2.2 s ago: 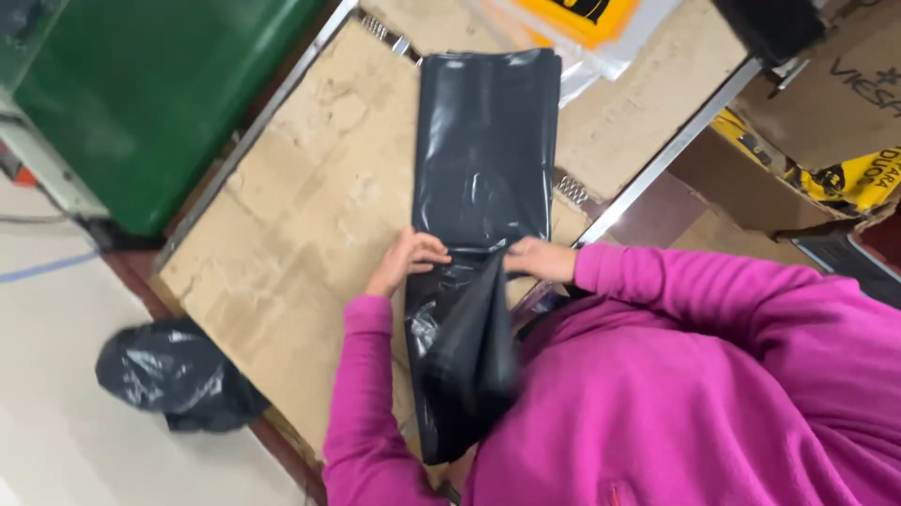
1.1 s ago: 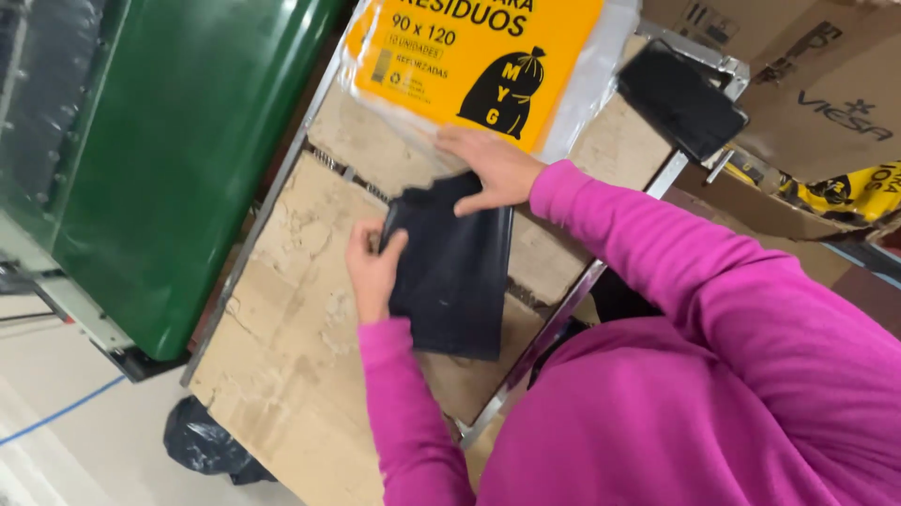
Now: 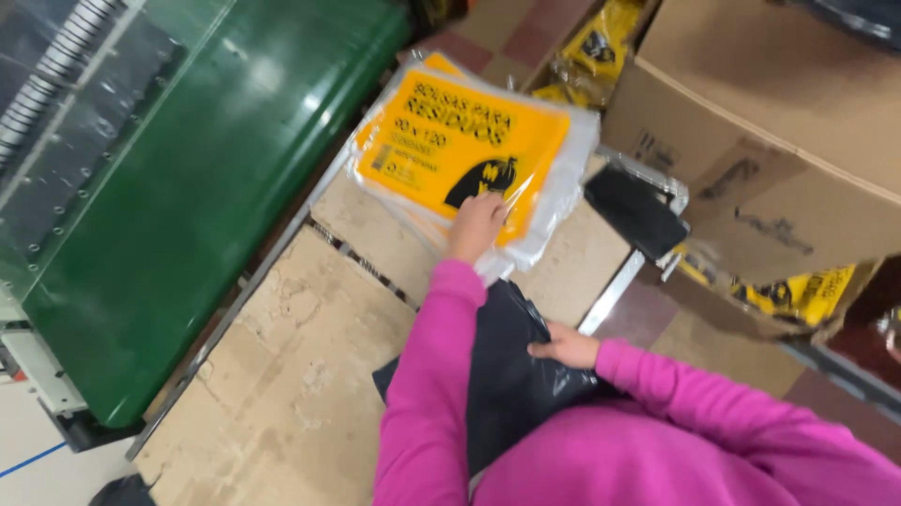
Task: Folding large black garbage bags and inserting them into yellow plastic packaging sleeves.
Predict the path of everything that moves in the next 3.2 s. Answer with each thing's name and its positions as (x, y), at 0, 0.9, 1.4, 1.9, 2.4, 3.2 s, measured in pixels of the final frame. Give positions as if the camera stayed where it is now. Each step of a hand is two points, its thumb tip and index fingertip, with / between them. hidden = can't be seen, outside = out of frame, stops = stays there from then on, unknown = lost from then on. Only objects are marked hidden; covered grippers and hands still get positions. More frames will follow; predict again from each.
bundle of black garbage bags: (500, 365) (415, 236) (544, 240) (558, 356) (460, 461) (471, 471)
yellow printed packaging sleeve: (465, 148) (343, 358) (325, 385) (342, 424) (318, 423) (385, 428)
left hand: (501, 208)/(499, 207) (411, 440)/(403, 430) (427, 393)/(420, 402) (438, 456)/(427, 450) (394, 486)/(393, 491) outside
right hand: (529, 346)/(517, 334) (419, 262)/(422, 256) (623, 229)/(611, 204) (621, 320)/(612, 309) (544, 444)/(549, 447) (504, 408)/(513, 401)

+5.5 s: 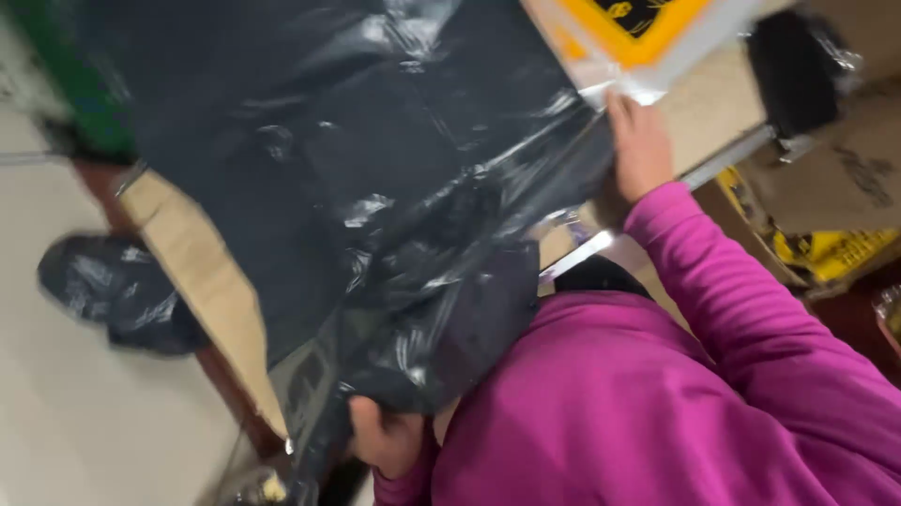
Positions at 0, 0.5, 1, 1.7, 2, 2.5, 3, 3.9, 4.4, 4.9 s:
bundle of black garbage bags: (373, 197) (397, 218) (417, 236) (383, 99) (386, 104) (394, 128) (393, 105) (413, 124) (438, 144) (439, 139)
right hand: (613, 146)/(608, 101) (571, 212)/(568, 139) (656, 210)/(642, 208) (567, 76)/(585, 75) (594, 96)/(612, 92) (488, 184)/(470, 156) outside outside outside outside

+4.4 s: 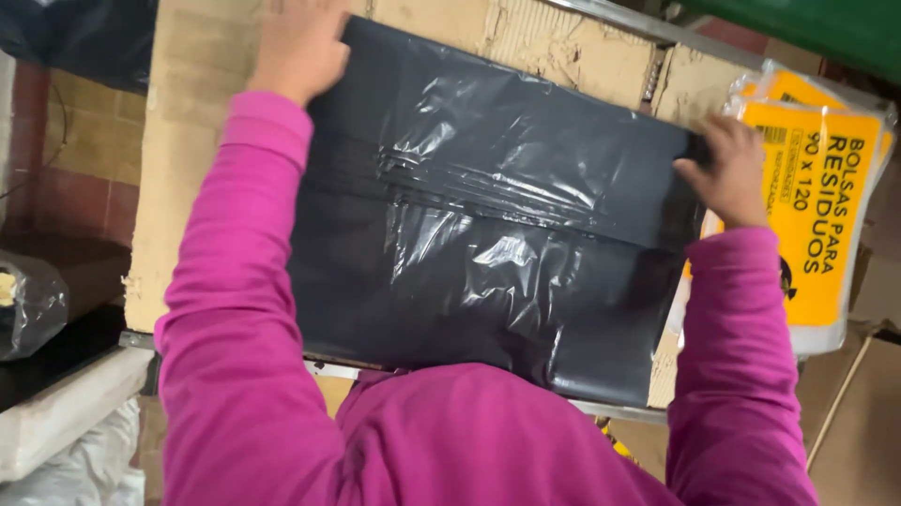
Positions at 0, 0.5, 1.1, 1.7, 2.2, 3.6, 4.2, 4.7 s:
bundle of black garbage bags: (493, 218) (497, 209) (480, 243) (474, 275) (468, 247) (494, 269) (539, 356) (488, 325)
yellow printed packaging sleeve: (809, 218) (809, 218) (809, 218) (809, 218) (809, 218) (809, 218) (809, 218) (739, 234)
left hand: (340, 45)/(342, 11) (347, 46)/(349, 12) (303, 264)/(313, 248) (444, 237)/(425, 180) (308, 301)/(306, 288) (443, 222)/(417, 205) (583, 324)/(588, 307) (655, 314)/(673, 298)
right hand: (682, 168)/(699, 132) (685, 138)/(699, 123) (681, 331)/(686, 320) (532, 248)/(570, 209) (365, 328)/(385, 273) (486, 332)/(474, 323) (582, 344)/(627, 311) (502, 345)/(500, 334)

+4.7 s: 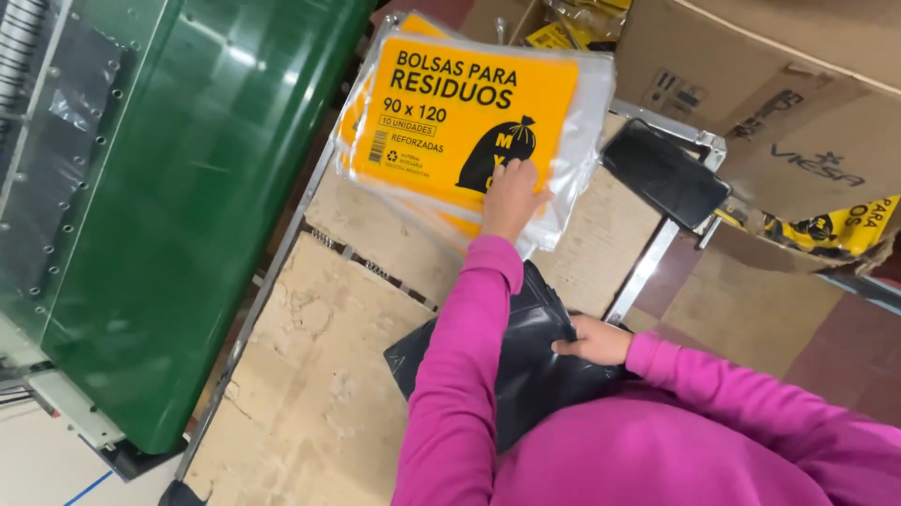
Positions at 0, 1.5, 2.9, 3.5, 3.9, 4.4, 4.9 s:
bundle of black garbage bags: (518, 358) (428, 379) (504, 469) outside outside outside outside
yellow printed packaging sleeve: (472, 124) (368, 345) (365, 494) (364, 490) (343, 483) (357, 494) (407, 504)
left hand: (548, 191)/(531, 176) (449, 465)/(426, 447) outside outside outside outside outside
right hand: (551, 345)/(547, 340) (473, 285)/(443, 256) (590, 371)/(573, 347) (547, 457)/(559, 460) (407, 395)/(412, 396) (406, 424)/(413, 420) (465, 443)/(470, 437)

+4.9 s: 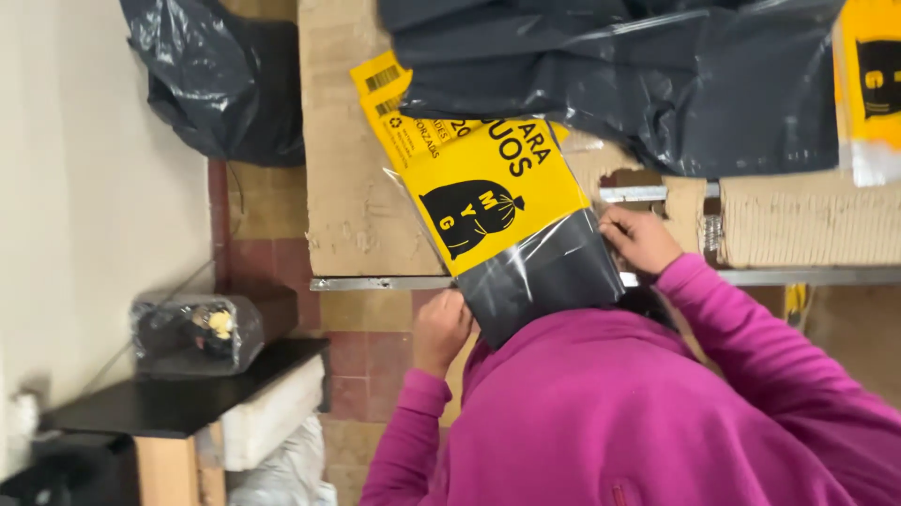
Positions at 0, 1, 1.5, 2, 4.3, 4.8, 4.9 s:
bundle of black garbage bags: (528, 260) outside outside hidden hidden hidden hidden
yellow printed packaging sleeve: (493, 197) outside outside hidden hidden hidden hidden
left hand: (464, 300)/(456, 306) outside outside (609, 419)/(584, 426) outside outside (363, 29)/(378, 24)
right hand: (601, 226)/(604, 228) outside outside (657, 335)/(657, 331) unknown

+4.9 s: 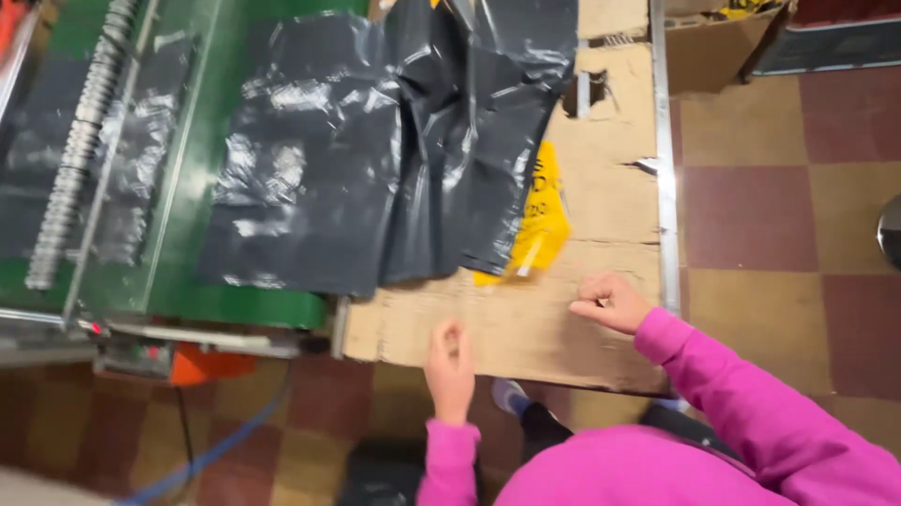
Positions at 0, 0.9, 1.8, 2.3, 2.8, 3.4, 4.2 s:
bundle of black garbage bags: (387, 148) (434, 60) outside outside outside outside (500, 89)
left hand: (461, 334)/(454, 322) (565, 92)/(532, 71) (694, 76)/(680, 68) (787, 74)/(772, 67) outside (515, 114)/(491, 117) (594, 240)/(595, 252)
right hand: (576, 310)/(595, 313) (771, 121)/(784, 129) outside outside outside outside outside

